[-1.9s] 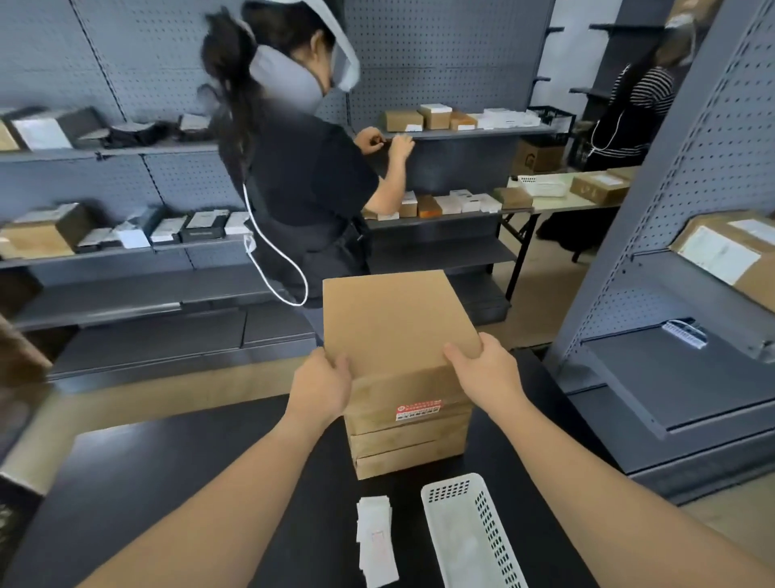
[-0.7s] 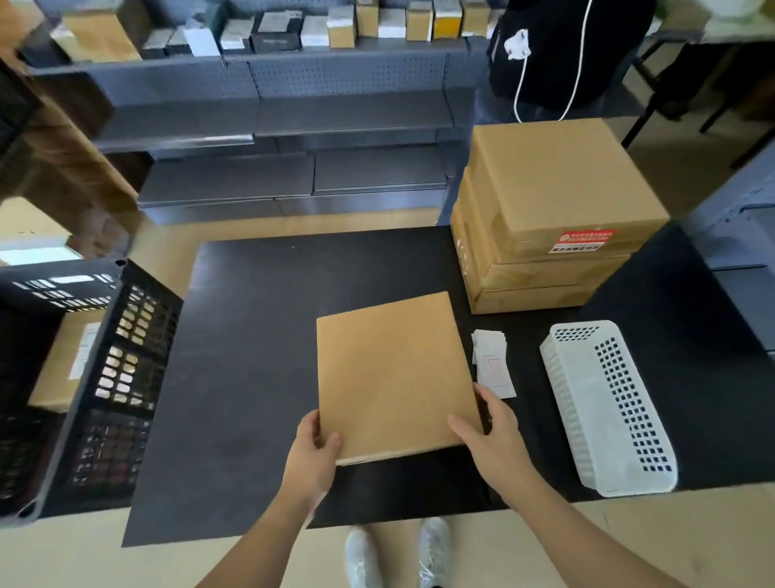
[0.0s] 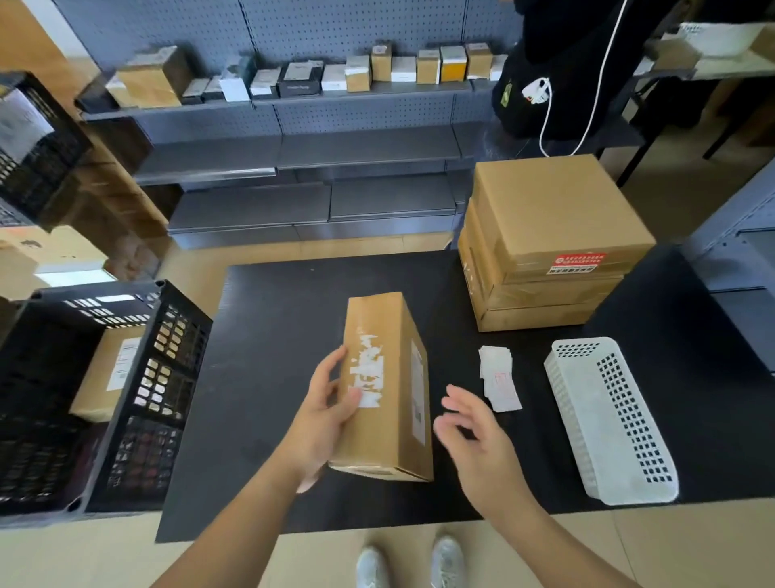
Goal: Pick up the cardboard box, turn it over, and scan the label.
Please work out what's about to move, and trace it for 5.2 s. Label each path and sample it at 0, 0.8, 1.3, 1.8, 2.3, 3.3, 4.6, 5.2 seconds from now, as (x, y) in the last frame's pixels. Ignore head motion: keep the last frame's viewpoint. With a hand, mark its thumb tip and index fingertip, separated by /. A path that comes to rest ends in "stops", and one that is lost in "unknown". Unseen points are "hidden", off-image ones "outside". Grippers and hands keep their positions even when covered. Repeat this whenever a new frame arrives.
cardboard box with shipping label: (387, 386) (390, 414) stops
black handheld scanner: hidden (496, 429) (503, 435) (502, 438) (498, 436) (448, 409) (455, 420) (456, 421)
left hand: (363, 384)/(348, 348) (342, 427)/(321, 402) (350, 475)/(346, 447) (354, 476)/(355, 450) (353, 483)/(356, 456) (356, 470)/(364, 441) (355, 471)/(360, 444) (354, 466)/(360, 436)
right hand: (436, 420)/(446, 386) (487, 425)/(508, 415) (478, 444)/(529, 444) (481, 456)/(529, 440) (478, 458)/(512, 449) (436, 432)/(465, 417) (445, 446)/(477, 425) (446, 446)/(481, 422)

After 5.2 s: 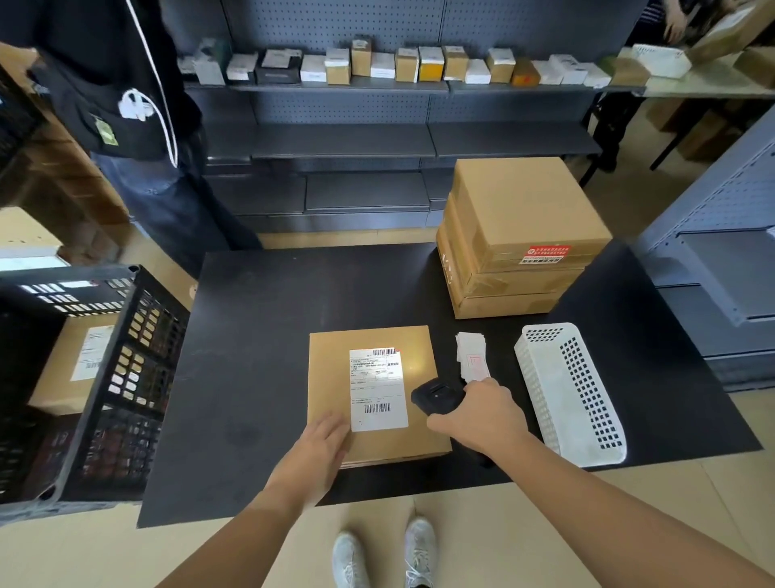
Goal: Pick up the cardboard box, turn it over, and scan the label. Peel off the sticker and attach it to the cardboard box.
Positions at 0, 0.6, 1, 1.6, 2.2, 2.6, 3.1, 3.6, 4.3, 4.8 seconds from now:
black handheld scanner: (438, 396) (437, 394) (442, 394) (468, 421) (476, 410) (475, 415) (475, 415) (475, 415) hidden hidden
white sticker with red stamp: (472, 356) (472, 356) (472, 356) (472, 356) (472, 356) (479, 363) (479, 355) (484, 308) (439, 171) (426, 146)
left hand: (342, 442)/(347, 415) (341, 442)/(348, 413) (338, 460)/(346, 432) (343, 446)/(345, 428) (402, 400)/(404, 387) (473, 359)/(470, 339) (470, 344)/(469, 335) (468, 291)/(472, 297) (436, 138)/(435, 137) (414, 105)/(423, 115)
right hand: (431, 417)/(462, 396) (433, 411)/(465, 391) (435, 411)/(468, 395) (452, 427)/(489, 422) (479, 392)/(501, 391) (477, 379)/(490, 384) (485, 368)/(491, 369) (500, 320)/(506, 320) (469, 144)/(453, 132) (444, 157)/(436, 156)

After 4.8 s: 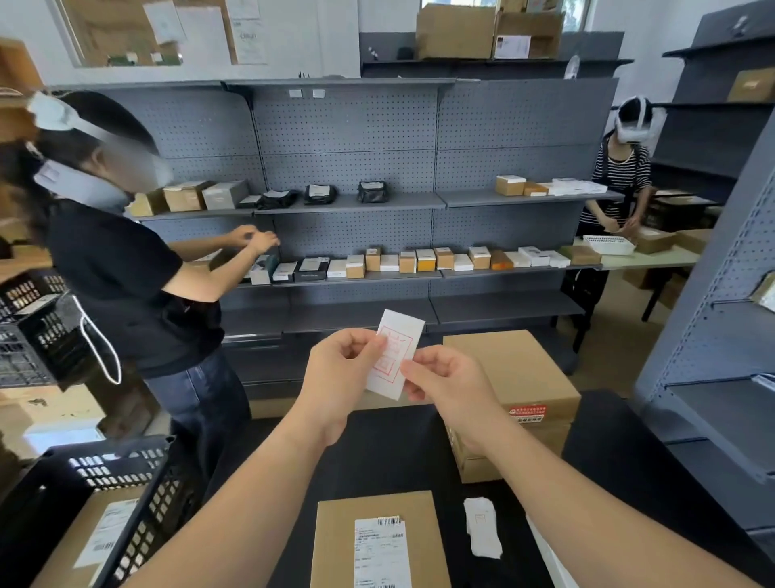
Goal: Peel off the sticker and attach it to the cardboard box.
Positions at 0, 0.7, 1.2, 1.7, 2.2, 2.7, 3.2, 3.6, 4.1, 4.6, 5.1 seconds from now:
white sticker with red stamp: (394, 354) (388, 365) (400, 368) (398, 375) (397, 378) (400, 378) (429, 353) (433, 373) (432, 366) (424, 350) (449, 387)
left hand: (382, 335)/(388, 340) (397, 321)/(401, 323) (413, 322)/(418, 330) (418, 327)/(423, 337) (423, 333)/(427, 346) (425, 333)/(430, 344) (430, 345)/(433, 353) (426, 352)/(435, 353) (421, 351)/(429, 352) (418, 350)/(422, 350) (424, 378)/(431, 384)
right hand: (403, 361)/(400, 360) (419, 322)/(414, 328) (430, 322)/(422, 329) (439, 332)/(429, 342) (441, 343)/(433, 350) (441, 346)/(434, 351) (429, 351)/(423, 363) (430, 356)/(424, 364) (426, 356)/(419, 365) (422, 357)/(418, 366) (474, 393)/(470, 404)

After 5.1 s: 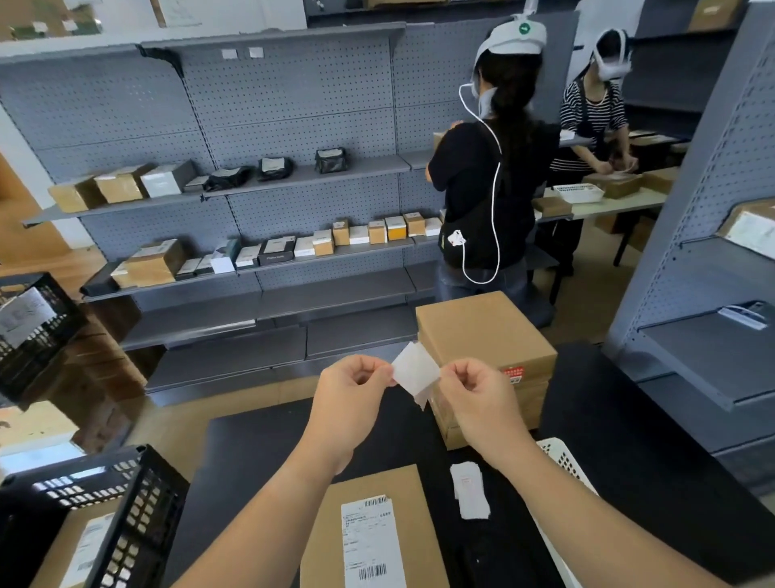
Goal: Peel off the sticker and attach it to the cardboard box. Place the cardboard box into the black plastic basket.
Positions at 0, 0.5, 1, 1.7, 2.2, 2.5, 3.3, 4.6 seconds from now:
white sticker with red stamp: (414, 369) (523, 439) (533, 462) (503, 453) (453, 501) (412, 533) outside outside
white sticker backing paper: (425, 393) (571, 464) (593, 503) (579, 508) hidden hidden hidden hidden
left hand: (385, 363)/(394, 368) (491, 428)/(499, 434) (501, 447)/(507, 449) (479, 449)/(485, 449) (414, 491)/(427, 496) (355, 533)/(379, 522) outside outside
right hand: (442, 372)/(438, 383) (605, 485)/(599, 499) (632, 528)/(628, 535) (588, 510)/(586, 520) (465, 481)/(465, 488) (428, 515)/(425, 514) outside outside/(444, 582)

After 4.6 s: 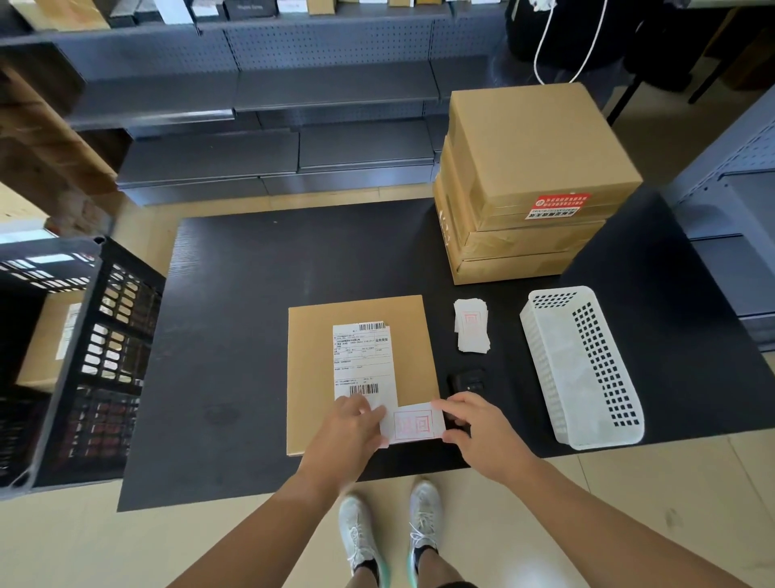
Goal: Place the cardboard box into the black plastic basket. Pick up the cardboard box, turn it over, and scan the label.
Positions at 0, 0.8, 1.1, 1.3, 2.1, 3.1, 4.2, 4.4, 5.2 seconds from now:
cardboard box with shipping label: (361, 371) (356, 355) (287, 315) (156, 356) outside outside (32, 320) (36, 325) (36, 325)
white sticker with red stamp: (414, 423) (406, 404) (356, 361) (256, 387) outside outside (45, 354) (54, 353) (54, 353)
left hand: (385, 450)/(384, 428) (307, 378)/(287, 362) (223, 358)/(188, 345) (83, 435)/(30, 437) outside outside outside outside outside
right hand: (447, 434)/(434, 402) (412, 363)/(428, 341) (355, 309)/(367, 277) (240, 326)/(249, 283) outside outside/(3, 309) (57, 336)/(85, 317) outside/(3, 262) unknown

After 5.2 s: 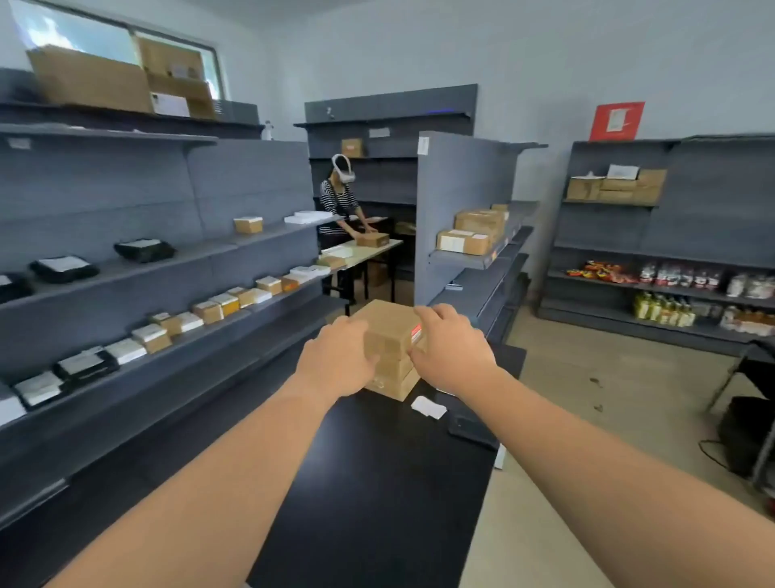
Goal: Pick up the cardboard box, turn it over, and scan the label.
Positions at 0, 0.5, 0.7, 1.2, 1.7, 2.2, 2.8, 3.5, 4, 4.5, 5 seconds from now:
cardboard box with red seal: (387, 325) (387, 325) (387, 325) (387, 325) (372, 341) (365, 351) (384, 455) (400, 467) (400, 448) (392, 489) (402, 490)
left hand: (376, 353)/(371, 331) (546, 315)/(536, 295) (557, 304)/(547, 289) (463, 308)/(456, 303) (404, 324)/(389, 330) (400, 329)/(385, 332) (419, 434)/(399, 444) (434, 463)/(409, 472) (432, 390)/(418, 404) (408, 446)/(399, 454) (409, 466)/(394, 471)
right hand: (412, 343)/(416, 309) (574, 311)/(575, 285) (591, 305)/(591, 282) (484, 305)/(481, 289) (424, 311)/(424, 307) (415, 313)/(417, 306) (447, 404)/(436, 392) (448, 388)/(446, 397) (441, 387)/(431, 387) (444, 429)/(437, 421) (456, 417)/(450, 411)

